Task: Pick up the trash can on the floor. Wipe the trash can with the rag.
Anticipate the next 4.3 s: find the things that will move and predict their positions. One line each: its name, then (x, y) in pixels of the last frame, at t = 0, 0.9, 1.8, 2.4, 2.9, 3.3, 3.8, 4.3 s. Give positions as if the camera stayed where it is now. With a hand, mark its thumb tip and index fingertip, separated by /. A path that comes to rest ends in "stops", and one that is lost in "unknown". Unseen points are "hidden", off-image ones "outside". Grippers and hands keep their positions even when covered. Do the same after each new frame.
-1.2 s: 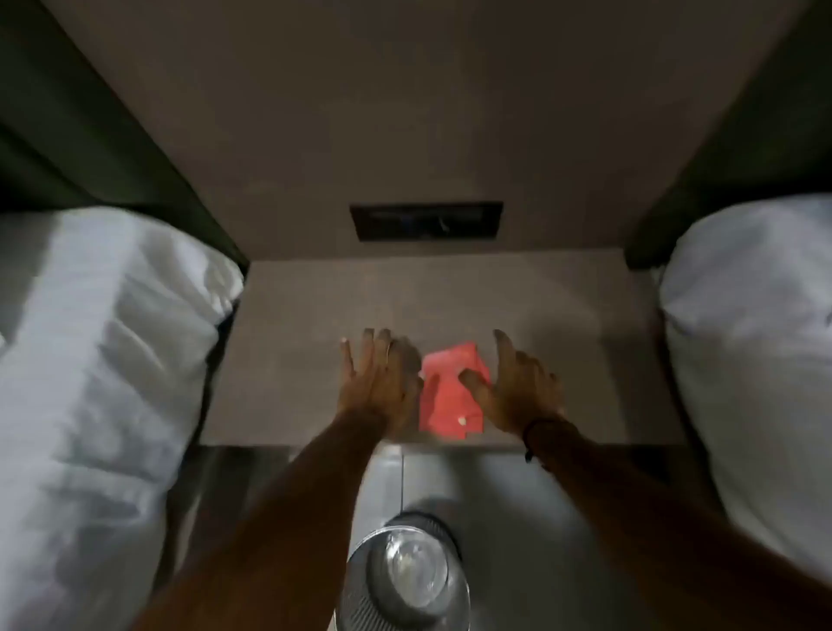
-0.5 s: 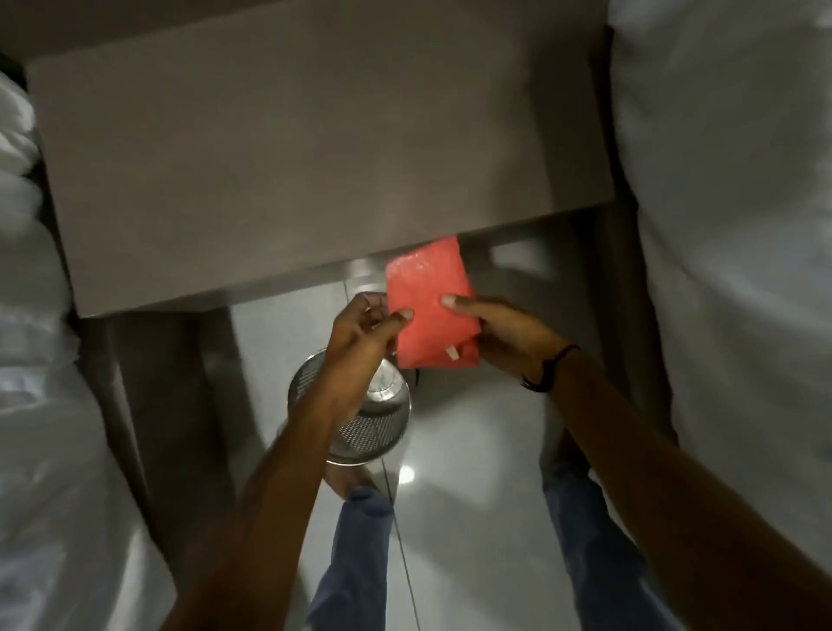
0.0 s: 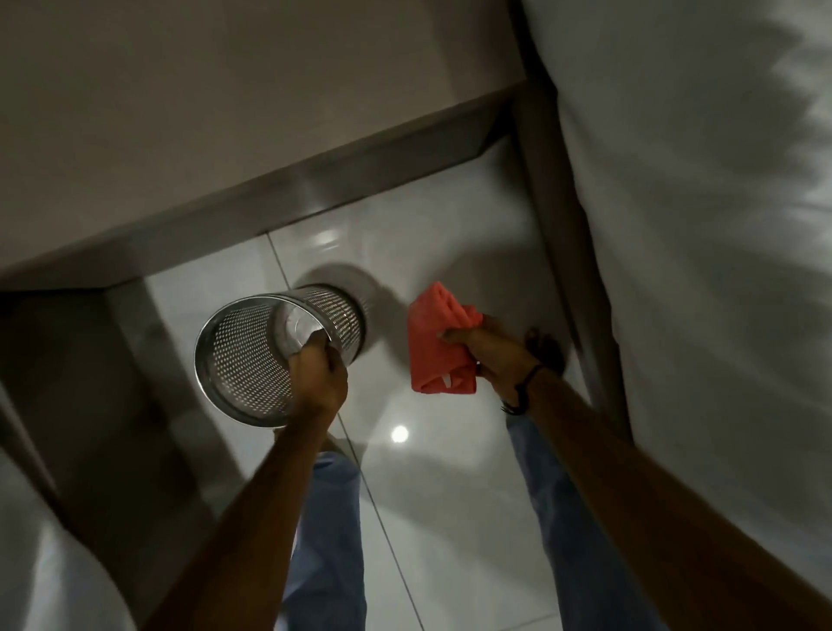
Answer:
red rag: (441, 341) (319, 380) (316, 379) (307, 343) (299, 369) (304, 348) (295, 317) (321, 324)
perforated metal trash can: (278, 350) (350, 337) (347, 352) (338, 362) (324, 361) (316, 356) (303, 349) (250, 332)
left hand: (329, 347)/(335, 349) (250, 350)/(291, 339) (209, 340)/(280, 326) (235, 353)/(296, 343) (202, 332)/(276, 321) (214, 325)/(283, 313) (227, 326)/(279, 313) (279, 314)/(335, 326)
right hand: (440, 339)/(441, 317) (328, 406)/(326, 347) (302, 417)/(309, 367) (294, 367)/(302, 324) (293, 409)/(291, 360) (290, 376)/(294, 332) (276, 321)/(290, 284) (306, 318)/(313, 304)

